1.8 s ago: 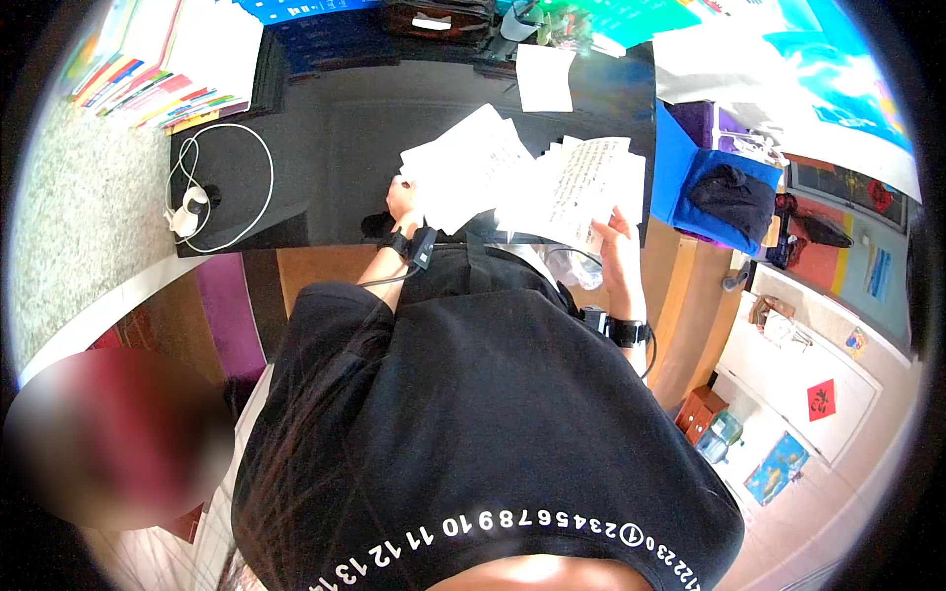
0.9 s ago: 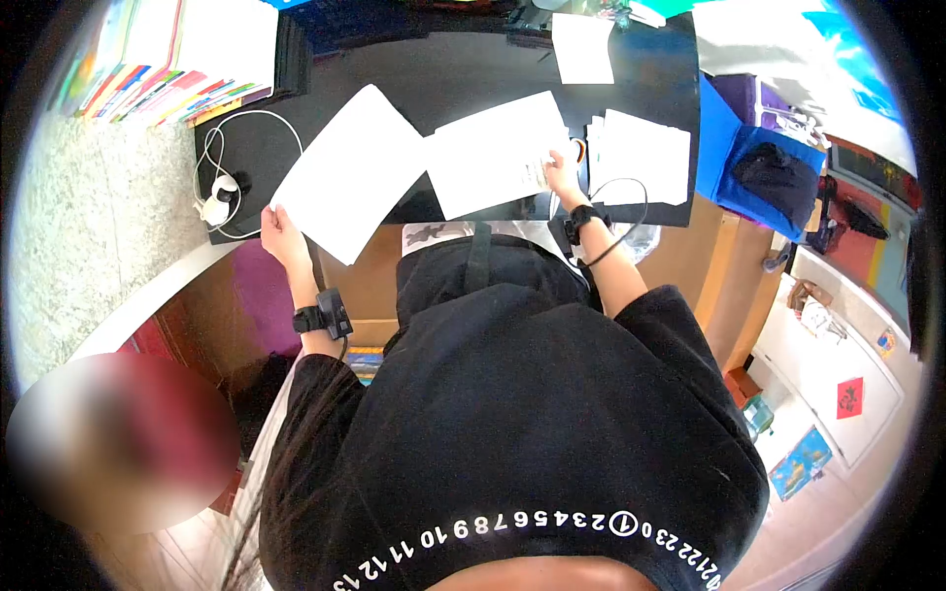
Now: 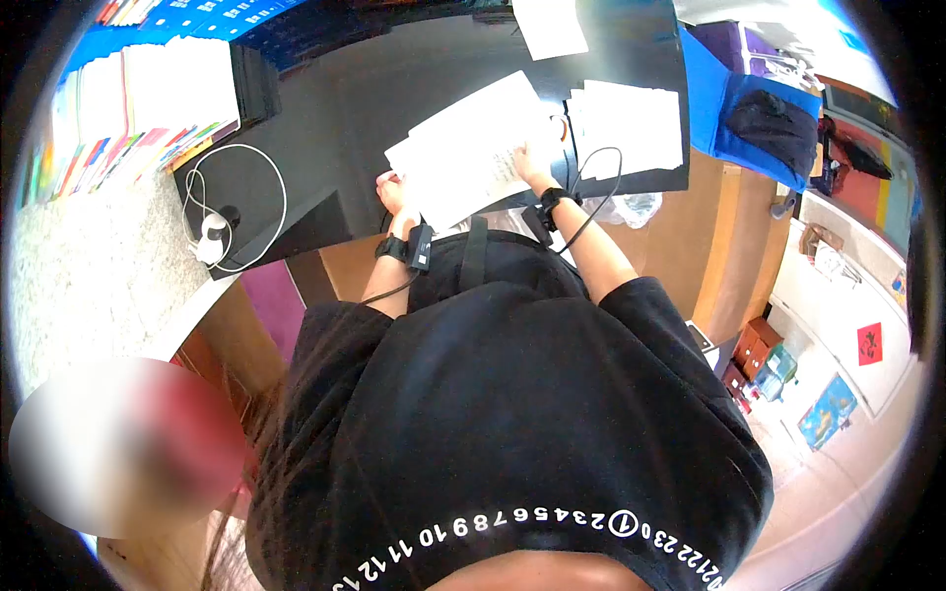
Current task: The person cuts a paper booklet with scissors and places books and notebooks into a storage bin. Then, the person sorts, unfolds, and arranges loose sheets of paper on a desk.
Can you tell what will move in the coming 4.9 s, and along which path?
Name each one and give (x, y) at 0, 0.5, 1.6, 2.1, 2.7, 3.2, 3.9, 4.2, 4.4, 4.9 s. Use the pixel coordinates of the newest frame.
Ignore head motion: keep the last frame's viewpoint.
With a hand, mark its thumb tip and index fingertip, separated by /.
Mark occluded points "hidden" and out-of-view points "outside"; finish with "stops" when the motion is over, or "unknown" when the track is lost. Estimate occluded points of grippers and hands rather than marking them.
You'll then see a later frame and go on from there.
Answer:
white paper booklet: (429, 189) (408, 172) hidden (659, 242) stops
bundle of lined notebook pages: (480, 145) (481, 136) (478, 146) (651, 94) (679, 146) (701, 297) (727, 182) (708, 180) (699, 167) (609, 125)
left hand: (403, 174)/(392, 174) (404, 175)/(403, 168) (419, 167)/(418, 168) (616, 102)/(619, 92) (631, 138)/(636, 130) (690, 304)/(685, 276) (731, 147)/(742, 167) (724, 153)/(724, 166) (723, 125)/(712, 156) (566, 76)/(571, 78)
right hand: (516, 150)/(519, 145) (518, 150)/(514, 136) (544, 141)/(543, 136) (668, 128)/(658, 117) (719, 170)/(713, 151) (738, 202)/(730, 174) (680, 177)/(667, 164) (668, 168)/(650, 165) (664, 167)/(634, 158) (658, 161)/(656, 145)

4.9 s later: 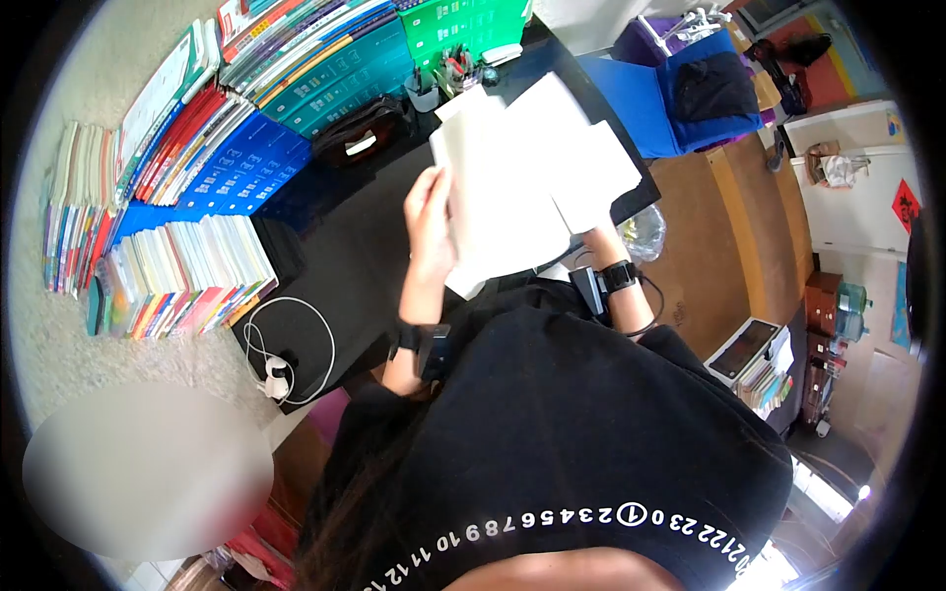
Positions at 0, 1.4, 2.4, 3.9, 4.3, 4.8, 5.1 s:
bundle of lined notebook pages: (506, 185) (590, 149) (562, 148) (389, 295) (369, 305) (372, 293) (366, 290)
large folded cream paper sheets: (603, 170) (603, 170) (603, 170) (603, 170) (581, 162) (563, 148) (526, 149)
left hand: (448, 172)/(456, 170) (524, 128)/(539, 141) (478, 136)/(501, 128) (375, 306)/(376, 310) (356, 316)/(347, 326) (366, 273)/(346, 270) (463, 205)/(466, 194)
right hand: (565, 188)/(563, 177) (569, 197)/(559, 184) (552, 196)/(542, 189) (554, 210)/(563, 182) (572, 196)/(574, 184) (609, 162)/(614, 167) (588, 156)/(589, 159)

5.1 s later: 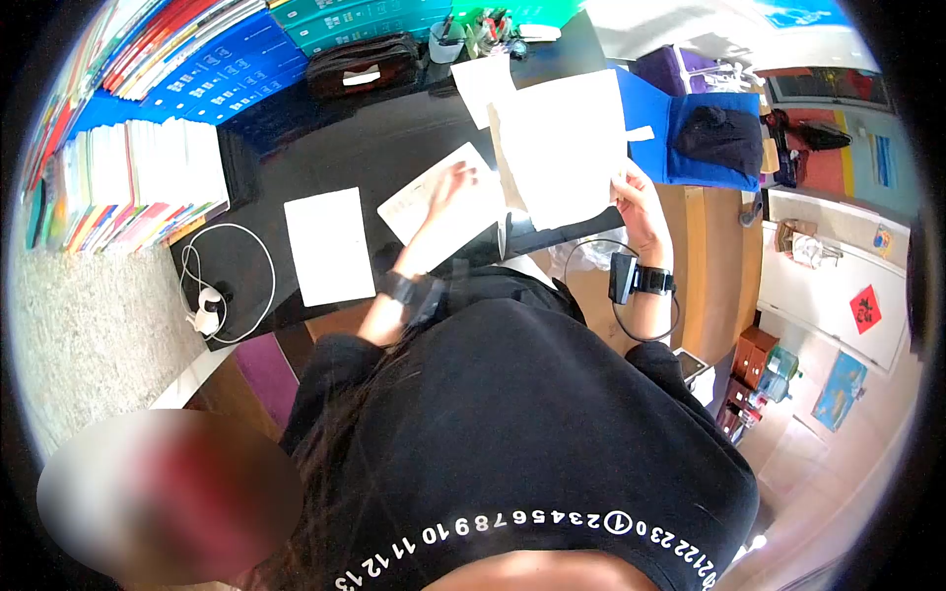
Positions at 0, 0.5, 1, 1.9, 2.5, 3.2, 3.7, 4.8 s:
large folded cream paper sheets: (562, 148) (548, 151) (523, 151) (494, 142) (511, 156) (507, 152) (500, 140) (517, 144)
left hand: (463, 177)/(466, 165) (478, 178)/(481, 176) (459, 185)/(456, 184) (503, 151)/(500, 155) (510, 154)/(497, 167) (393, 143)/(402, 145) (318, 161)/(326, 174) (284, 194)/(291, 191)
right hand: (614, 174)/(613, 177) (621, 166)/(609, 158) (620, 155)/(622, 158) (548, 145)/(539, 135) (539, 144)/(526, 142) (609, 139)/(600, 135) (665, 139)/(662, 142) (765, 177)/(765, 172)

